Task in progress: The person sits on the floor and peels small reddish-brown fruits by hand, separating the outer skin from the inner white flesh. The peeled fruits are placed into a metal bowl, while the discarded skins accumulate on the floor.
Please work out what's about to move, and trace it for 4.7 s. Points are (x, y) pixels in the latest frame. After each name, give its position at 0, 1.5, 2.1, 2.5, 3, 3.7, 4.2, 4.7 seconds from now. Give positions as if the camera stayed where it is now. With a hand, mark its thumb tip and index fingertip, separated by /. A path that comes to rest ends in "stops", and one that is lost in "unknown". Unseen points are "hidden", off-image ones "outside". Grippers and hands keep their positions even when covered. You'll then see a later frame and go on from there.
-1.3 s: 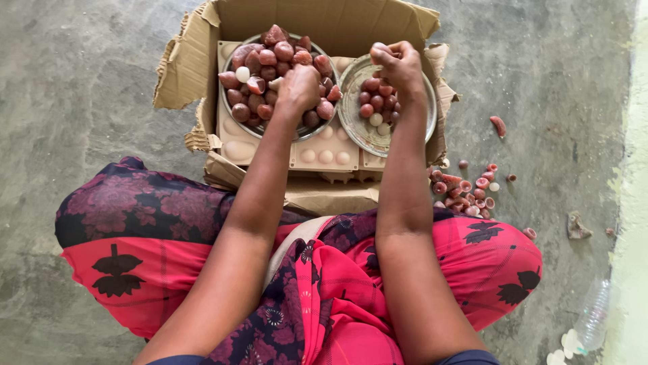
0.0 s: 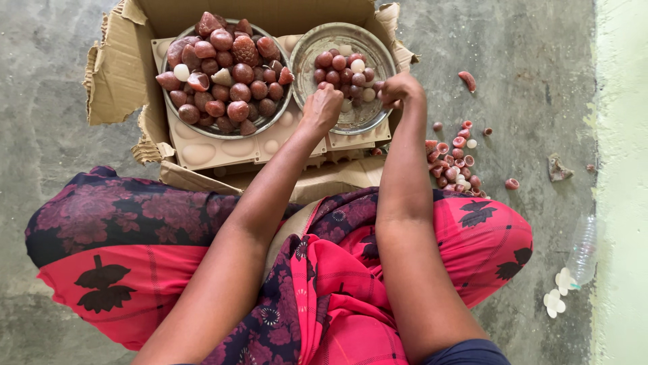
round pinkish-red fruit: hidden (331, 147) (330, 139) (327, 131) (323, 120) stops
left hand: (331, 101)/(335, 101) (336, 105)/(326, 109) (340, 105)/(328, 115) (337, 111)/(327, 113) (353, 138)/(353, 141) (341, 54)/(356, 67) (329, 50)/(327, 63) (258, 68)/(261, 65)
right hand: (382, 95)/(382, 94) (361, 106)/(364, 106) (349, 115)/(369, 110) (366, 117)/(379, 101) (370, 113)/(378, 96) (339, 96)/(343, 89) (348, 119)/(349, 107) (339, 77)/(341, 82)

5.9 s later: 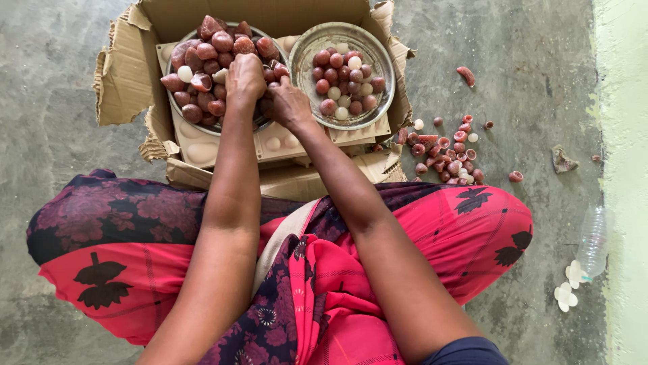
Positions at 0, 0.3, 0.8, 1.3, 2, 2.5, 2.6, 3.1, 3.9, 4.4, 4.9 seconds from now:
dark brown round fruit: hidden hidden (382, 64) (380, 63) (368, 62) (363, 53) stops
left hand: (258, 77)/(261, 73) (268, 57)/(263, 49) (308, 97)/(312, 104) (319, 91)/(313, 88) (310, 77)/(303, 72) (246, 47)/(236, 44) (253, 57)/(244, 48) (263, 64)/(260, 37) (240, 41)/(239, 39) (206, 31)/(202, 18) (242, 41)/(238, 32)
right hand: (264, 103)/(269, 94) (283, 101)/(283, 91) (383, 60)/(381, 61) (380, 63)/(382, 68) (374, 78)/(384, 72) (381, 79)/(385, 75) (378, 67)/(381, 61) (266, 75)/(271, 62) (316, 44)/(316, 33) (264, 75)/(255, 48) (270, 64)/(256, 46)

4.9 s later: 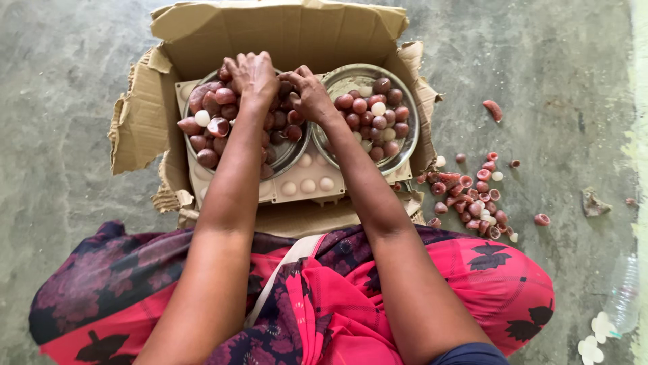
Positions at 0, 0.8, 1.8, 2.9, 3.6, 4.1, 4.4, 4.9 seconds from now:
red fruit piece: hidden hidden hidden (313, 75) (344, 99) (345, 101) (346, 100) (339, 97)
left hand: (268, 70)/(265, 62) (270, 66)/(273, 62) (268, 72)/(270, 73) (320, 61)/(317, 61) (349, 92)/(346, 92) (349, 94)/(347, 93) (349, 92)/(348, 91) (342, 81)/(342, 87)
right hand: (294, 93)/(282, 76) (360, 60)/(362, 49) (344, 76)/(349, 69) (360, 92)/(375, 85) (387, 86)/(396, 77) (389, 92)/(388, 86) (375, 86)/(367, 76) (350, 95)/(338, 75)

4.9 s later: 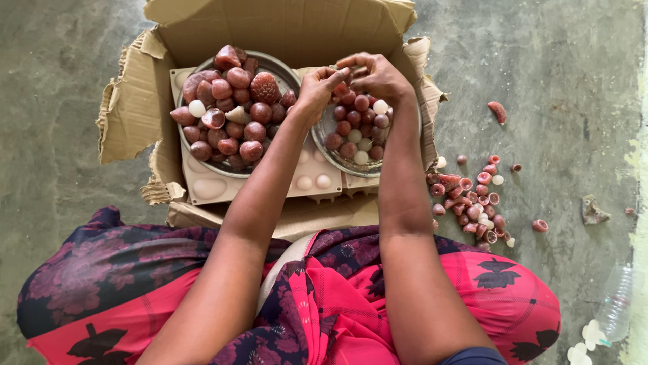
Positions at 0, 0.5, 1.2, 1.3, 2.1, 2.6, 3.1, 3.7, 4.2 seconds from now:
left hand: (345, 71)/(344, 77) (337, 68)/(336, 72) (332, 68)/(337, 64) (334, 68)/(337, 62) (334, 73)/(334, 66) (337, 69)/(333, 62) (331, 54)/(336, 56) outside (246, 79)/(249, 62)
right hand: (353, 85)/(341, 64) (365, 60)/(362, 53) (348, 69)/(349, 61) (360, 63)/(364, 55) (380, 59)/(383, 69) (374, 70)/(378, 62) (354, 60)/(356, 54) (385, 68)/(389, 66) (303, 107)/(298, 82)

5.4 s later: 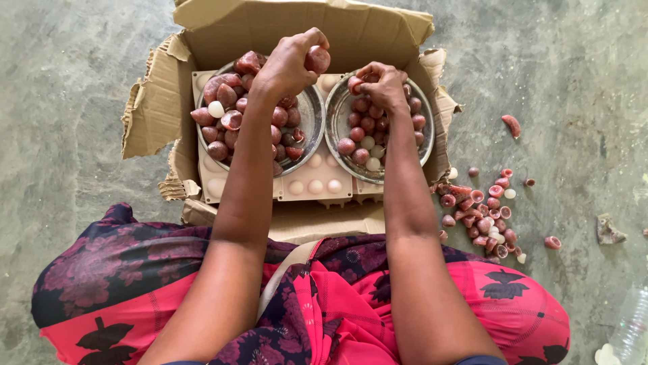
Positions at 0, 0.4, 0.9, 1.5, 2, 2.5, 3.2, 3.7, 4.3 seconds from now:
large reddish-brown round fruit: (318, 60) (318, 61) (318, 65) (322, 68) (336, 58) (329, 51) (352, 75) hidden hidden
left hand: (310, 73)/(321, 44) (311, 76)/(323, 48) (308, 78)/(321, 52) (314, 83)/(327, 56) (346, 69)/(334, 46) (341, 57)/(324, 43) (349, 88)/(352, 59) (340, 80)/(349, 50) (269, 39)/(251, 20)
right hand: (355, 87)/(357, 76) (366, 75)/(366, 70) (361, 79)/(370, 68) (373, 73)/(376, 69) (338, 83)/(335, 57) (348, 93)/(349, 77) (356, 74)/(356, 58) (353, 80)/(361, 70) (314, 80)/(318, 61)

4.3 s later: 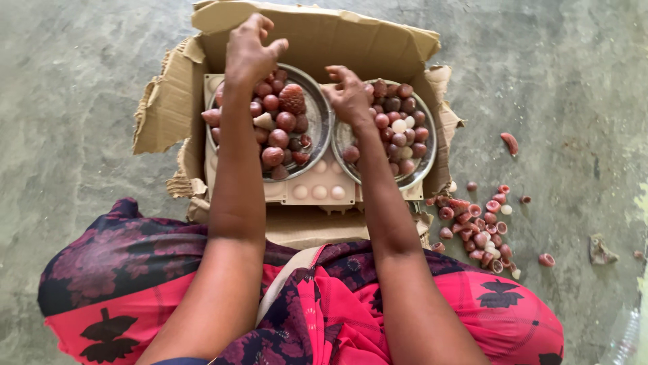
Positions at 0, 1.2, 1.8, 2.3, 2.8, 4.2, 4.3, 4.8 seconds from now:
small red fruit: hidden hidden hidden (277, 33) (346, 66) (358, 97) stops
reddish-brown fruit: hidden hidden hidden (332, 69) (366, 88) (371, 88) stops
left hand: (283, 45)/(267, 27) (278, 78)/(272, 80) (282, 90)/(281, 74) (281, 42)/(282, 36) (351, 76)/(349, 66) (360, 109)/(355, 88) stops
right hand: (324, 86)/(328, 68) (292, 107)/(287, 82) (304, 108)/(292, 98) (326, 75)/(324, 67) (383, 102)/(373, 87) (404, 85)/(403, 67) (403, 81)/(404, 68) (397, 87)/(399, 85)

